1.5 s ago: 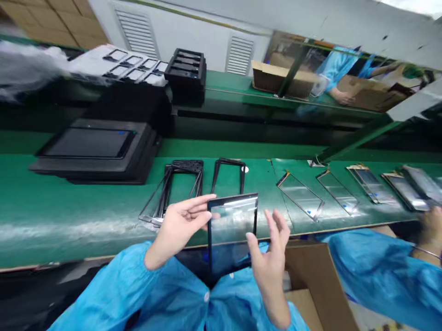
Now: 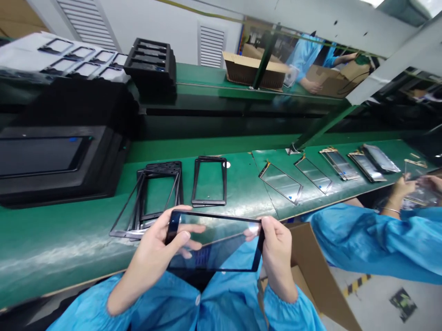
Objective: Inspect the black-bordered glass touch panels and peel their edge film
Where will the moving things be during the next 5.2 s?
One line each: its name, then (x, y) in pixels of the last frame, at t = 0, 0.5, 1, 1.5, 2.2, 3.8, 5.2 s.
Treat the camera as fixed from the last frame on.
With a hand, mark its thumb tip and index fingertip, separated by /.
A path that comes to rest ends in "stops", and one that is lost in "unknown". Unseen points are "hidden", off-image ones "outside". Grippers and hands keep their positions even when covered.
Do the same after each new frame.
black-bordered glass touch panel: (215, 242) (204, 253) (208, 254) (227, 255) (222, 238) (45, 118) (45, 118)
black-bordered glass touch panel: (281, 183) (281, 183) (281, 183) (281, 183) (281, 183) hidden (227, 240)
black plastic bezel frame: hidden hidden hidden hidden (142, 205) (147, 204) (222, 233)
left hand: (196, 224)/(187, 209) (206, 228)/(215, 223) (210, 218)/(219, 211) (208, 224)/(212, 206) (196, 215)/(193, 193) (147, 172)/(144, 172) (201, 217)/(203, 196)
right hand: (260, 215)/(253, 224) (248, 225)/(244, 221) (251, 216)/(235, 214) (253, 215)/(238, 226) (254, 222)/(253, 216) unknown

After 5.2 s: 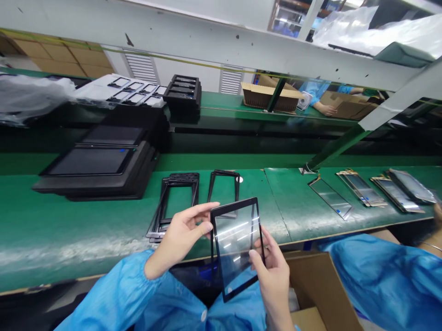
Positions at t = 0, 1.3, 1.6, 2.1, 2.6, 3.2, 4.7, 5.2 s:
black-bordered glass touch panel: (239, 246) (238, 255) (236, 254) (233, 248) (232, 242) (233, 258) (225, 254) (222, 257)
black plastic bezel frame: (233, 243) (223, 233) (228, 237) (233, 247) (234, 244) (230, 261) (225, 257) (221, 260)
left hand: (217, 222)/(219, 204) (206, 213)/(209, 197) (208, 216)/(211, 203) (211, 217)/(213, 204) (213, 214)/(213, 203) (211, 230)/(212, 220) (225, 235)/(234, 235) (224, 229)/(231, 222)
right hand: (252, 248)/(260, 229) (253, 253)/(260, 235) (250, 251)/(258, 234) (249, 251)/(257, 231) (247, 249)/(255, 229) (258, 228)/(255, 223) (256, 240)/(252, 236) (258, 229)/(244, 227)

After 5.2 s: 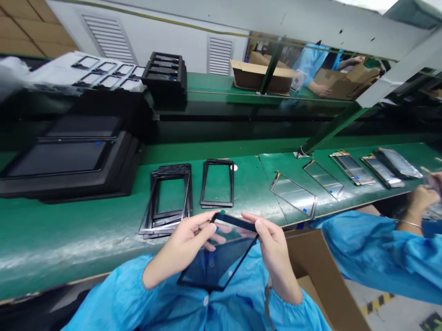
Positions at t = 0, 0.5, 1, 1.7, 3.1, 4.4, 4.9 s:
black-bordered glass touch panel: (218, 251) (226, 254) (229, 239) (225, 237) (63, 160) stops
black-bordered glass touch panel: (294, 195) (294, 195) (294, 195) (294, 195) hidden (230, 244) (227, 244)
black plastic bezel frame: (218, 251) (226, 254) (229, 239) (225, 237) hidden hidden hidden
black plastic bezel frame: hidden hidden hidden (151, 206) (165, 204) (221, 233) (225, 242)
left hand: (220, 221)/(226, 213) (219, 232)/(224, 209) (204, 220)/(203, 205) (203, 222)/(199, 190) (148, 181)/(151, 177) (204, 220)/(205, 201) (204, 220)/(206, 202)
right hand: (255, 218)/(241, 216) (245, 221)/(235, 229) (273, 222)/(263, 214) (260, 216)/(258, 211) unknown

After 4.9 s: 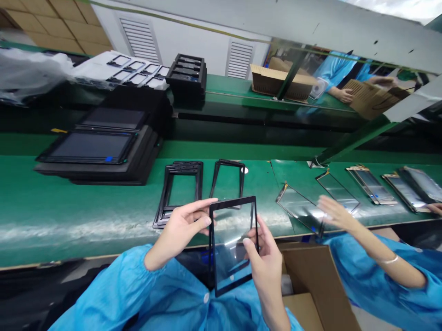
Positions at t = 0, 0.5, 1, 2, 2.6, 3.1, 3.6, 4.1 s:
black-bordered glass touch panel: (234, 244) (232, 239) (232, 258) (237, 244) (237, 245) (235, 249) (237, 253) (243, 255)
black plastic bezel frame: (233, 242) (232, 240) (231, 258) (234, 244) (231, 245) (231, 249) (231, 254) (237, 256)
left hand: (215, 217)/(217, 200) (215, 215)/(215, 198) (214, 230)/(216, 214) (215, 219)/(208, 207) (212, 221)/(204, 208) (236, 232)/(244, 229) (235, 222)/(239, 216) (229, 232)/(233, 214)
right hand: (246, 236)/(256, 217) (245, 236)/(255, 217) (260, 222)/(255, 218) (276, 225)/(267, 238) (279, 225)/(267, 235) (264, 235)/(259, 230) (267, 223)/(251, 224) (258, 224)/(246, 240)

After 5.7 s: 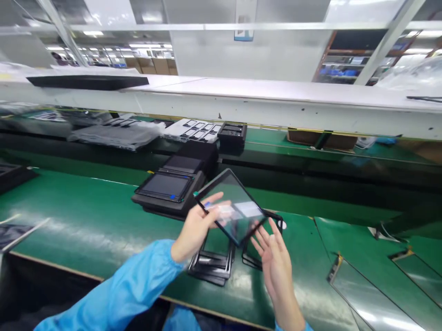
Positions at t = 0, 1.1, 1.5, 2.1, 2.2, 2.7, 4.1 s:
black-bordered glass touch panel: (230, 206) (184, 165) stops
black-bordered glass touch panel: (369, 299) (346, 322) outside (278, 318) (280, 316) (276, 316) outside
black plastic bezel frame: hidden (215, 238) (234, 254) (269, 302) (270, 304) (275, 315) outside
left hand: (221, 205)/(221, 193) (216, 213)/(213, 210) (226, 223)/(229, 209) (251, 268)/(254, 248) (252, 270)/(255, 249) (254, 271)/(253, 247) (266, 319)/(282, 292)
right hand: (272, 233)/(271, 221) outside/(336, 321) outside/(358, 324) (297, 319)/(304, 291) (294, 320)/(303, 290) (289, 318)/(301, 290) (289, 319)/(275, 309)

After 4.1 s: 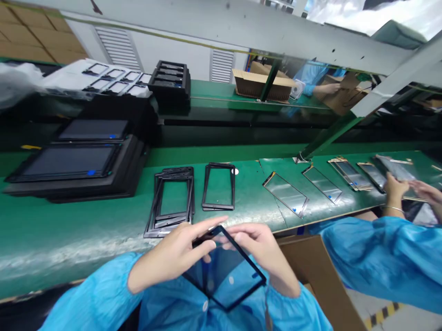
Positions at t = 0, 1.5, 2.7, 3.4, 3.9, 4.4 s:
black-bordered glass touch panel: (224, 268) (216, 253) (231, 241) (212, 246) (86, 90) (116, 95)
black plastic bezel frame: (224, 268) (217, 254) (230, 242) (214, 246) (92, 97) (118, 103)
left hand: (216, 242)/(229, 219) (222, 235)/(234, 228) (210, 219)/(208, 205) (224, 226)/(237, 210) (76, 81)/(76, 82) (136, 100)/(135, 104)
right hand: (232, 233)/(224, 232) (242, 234)/(237, 226) (276, 222)/(260, 215) (241, 226)/(238, 214) (261, 201)/(258, 199) (278, 200)/(282, 196)

